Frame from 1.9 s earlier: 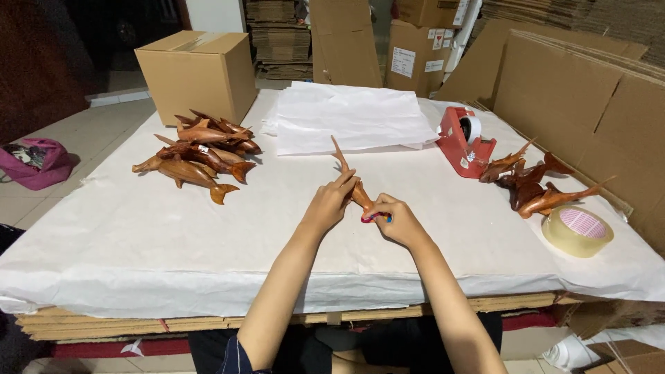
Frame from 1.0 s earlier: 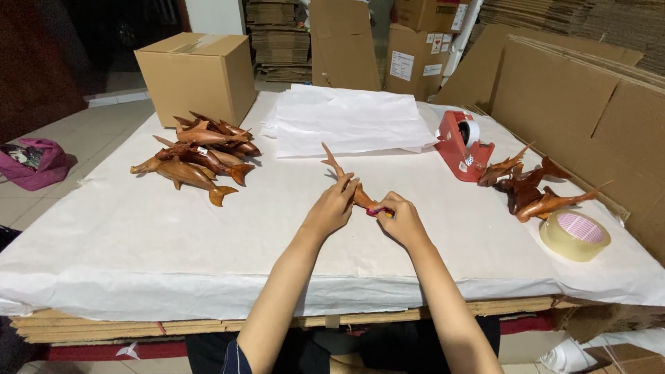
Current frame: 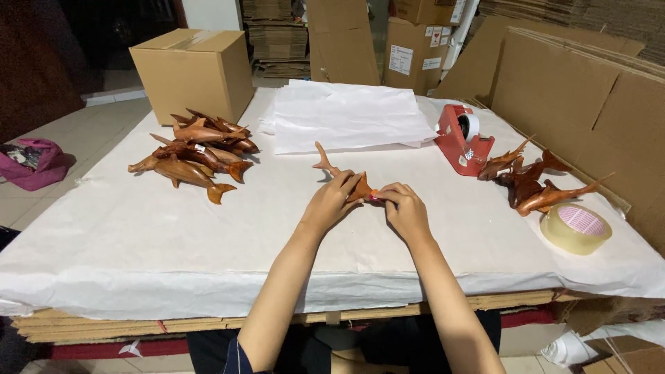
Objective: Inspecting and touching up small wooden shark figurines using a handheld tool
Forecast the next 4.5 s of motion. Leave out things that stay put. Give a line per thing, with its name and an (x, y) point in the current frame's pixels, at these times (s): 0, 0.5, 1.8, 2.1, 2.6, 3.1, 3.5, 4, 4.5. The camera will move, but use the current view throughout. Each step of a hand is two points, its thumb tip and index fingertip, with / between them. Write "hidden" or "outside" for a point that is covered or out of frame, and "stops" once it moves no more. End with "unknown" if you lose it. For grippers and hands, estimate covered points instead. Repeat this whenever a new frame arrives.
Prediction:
wooden hammerhead shark figurine: (352, 185) (352, 182) (341, 183) (344, 194) (346, 196) (347, 199) (353, 185) (381, 179) (525, 170)
small multicolored cloth: (375, 196) (375, 192) (387, 185) (373, 190) (379, 206) (371, 213) (407, 192) (407, 209) hidden
left hand: (363, 202)/(361, 177) (362, 196)/(358, 172) (360, 183)/(337, 187) (364, 193)/(340, 196) (362, 197)/(340, 200) (362, 197)/(340, 198) (367, 193)/(352, 178) (366, 193)/(355, 173) (360, 195)/(357, 187)
right hand: (388, 201)/(375, 199) (387, 200)/(371, 195) (395, 185)/(388, 175) (379, 198)/(370, 192) (374, 206)/(370, 199) (372, 211)/(363, 210) (393, 185)/(399, 179) (402, 183)/(406, 177) (535, 175)/(539, 167)

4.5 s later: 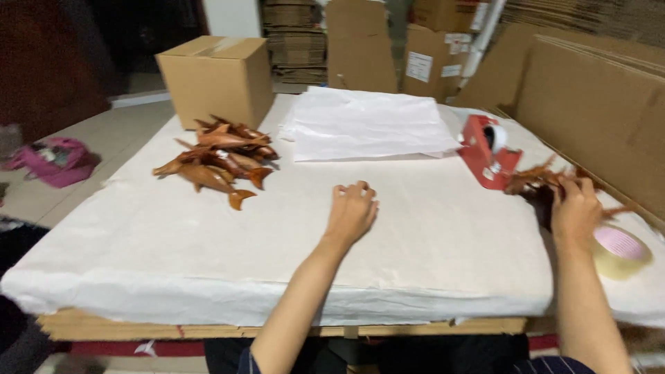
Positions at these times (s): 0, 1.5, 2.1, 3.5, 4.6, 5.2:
small multicolored cloth: hidden hidden (515, 207) (400, 204) (405, 199) (406, 202)
wooden dolphin figurine: (205, 177) (195, 178) (175, 183) (369, 200) (362, 196) (369, 188)
left hand: (376, 203)/(373, 195) (221, 173)/(215, 162) (194, 187)/(166, 182) (351, 210)/(347, 198) (333, 204)/(331, 189) (343, 199)/(339, 184)
right hand: (556, 184)/(560, 175) (510, 206)/(513, 192) (515, 212)/(512, 196) (404, 192)/(399, 187) (409, 194)/(405, 181) (405, 188)/(405, 190)

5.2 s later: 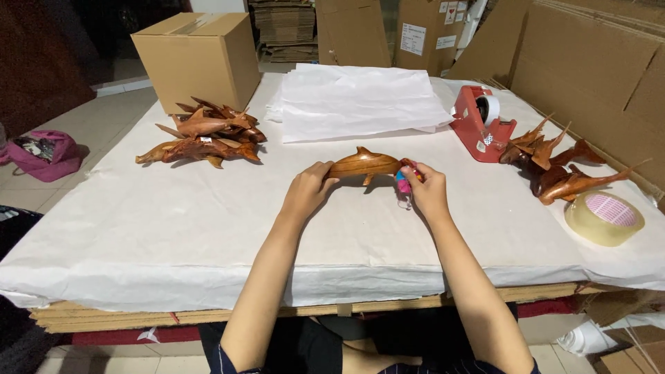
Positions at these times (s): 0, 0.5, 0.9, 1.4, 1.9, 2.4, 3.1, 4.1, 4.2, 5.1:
small multicolored cloth: (403, 181) (397, 185) (411, 167) (378, 176) (391, 177) (368, 171) (348, 174) (391, 164) (381, 168) (381, 170)
wooden dolphin figurine: (363, 166) (364, 167) (358, 169) (361, 185) (361, 176) (357, 179) (380, 174) (391, 194) (387, 195) (363, 183)
left hand: (338, 179)/(334, 164) (336, 179)/(334, 162) (333, 180)/(331, 163) (349, 192)/(349, 177) (345, 186)/(342, 169) (351, 186)/(352, 170) (351, 189)/(348, 158) (369, 203)/(370, 207) (365, 194)/(369, 201) (357, 196)/(355, 173)
right hand: (402, 167)/(402, 169) (400, 172)/(397, 168) (417, 165)/(415, 152) (382, 181)/(374, 160) (385, 187)/(388, 163) (371, 190)/(362, 168) (353, 202)/(345, 183) (382, 182)/(389, 165) (378, 185)/(380, 168) (387, 183)/(380, 173)

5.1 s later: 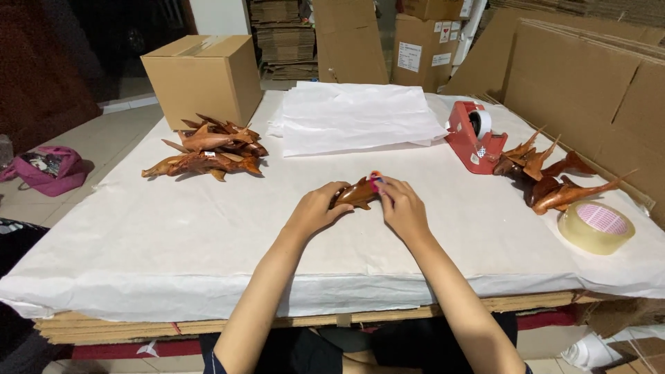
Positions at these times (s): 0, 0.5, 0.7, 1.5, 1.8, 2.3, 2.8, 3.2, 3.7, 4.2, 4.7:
small multicolored cloth: (376, 182) (378, 180) (395, 185) (390, 195) (400, 193) (400, 201) (402, 197) (405, 196) (402, 199) (364, 192) (388, 186)
right hand: (382, 194)/(375, 184) (385, 194)/(377, 182) (408, 202)/(398, 190) (392, 197)/(386, 184) (404, 198)/(402, 193) (399, 203)/(397, 200) (406, 199)/(398, 192) (410, 197)/(403, 194) (410, 200)/(407, 200) (380, 200)/(360, 190) (397, 193)/(387, 179)

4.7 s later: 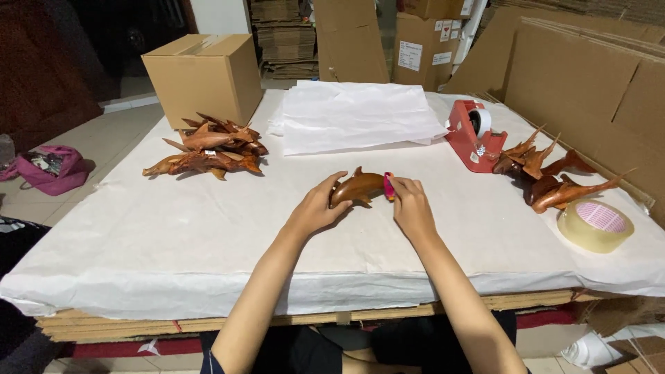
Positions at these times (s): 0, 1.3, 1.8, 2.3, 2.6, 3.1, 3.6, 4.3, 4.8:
small multicolored cloth: (389, 186) (363, 182) (339, 195) (349, 190) (360, 195) (359, 195) (377, 184) (374, 180) (401, 179)
left hand: (350, 204)/(347, 173) (346, 205)/(340, 177) (348, 211)/(349, 177) (345, 206)/(344, 176) (345, 208)/(344, 177) (348, 212)/(349, 183) (341, 208)/(345, 178) (351, 214)/(355, 177) (350, 213)/(359, 184)
right hand: (398, 194)/(388, 179) (363, 202)/(361, 178) (345, 228)/(333, 204) (354, 212)/(349, 197) (361, 201)/(360, 188) (362, 201)/(359, 190) (378, 192)/(384, 180) (370, 198)/(377, 174) (405, 182)/(404, 172)

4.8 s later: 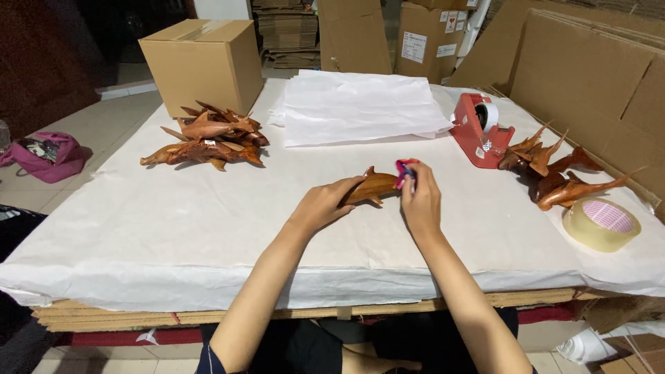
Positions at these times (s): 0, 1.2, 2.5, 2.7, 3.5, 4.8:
small multicolored cloth: (404, 173) (370, 172) (381, 187) stops
wooden dolphin figurine: (374, 187) (361, 188) (352, 190) (354, 191) (348, 189) (347, 185)
left hand: (352, 208)/(362, 177) (352, 206)/(360, 178) (344, 182)/(335, 188) (344, 181)/(332, 191) (345, 179)/(330, 186) (346, 183)/(322, 185)
right hand: (408, 177)/(408, 166) (366, 199)/(363, 172) (387, 198)/(379, 178) (381, 199)/(376, 180) stops

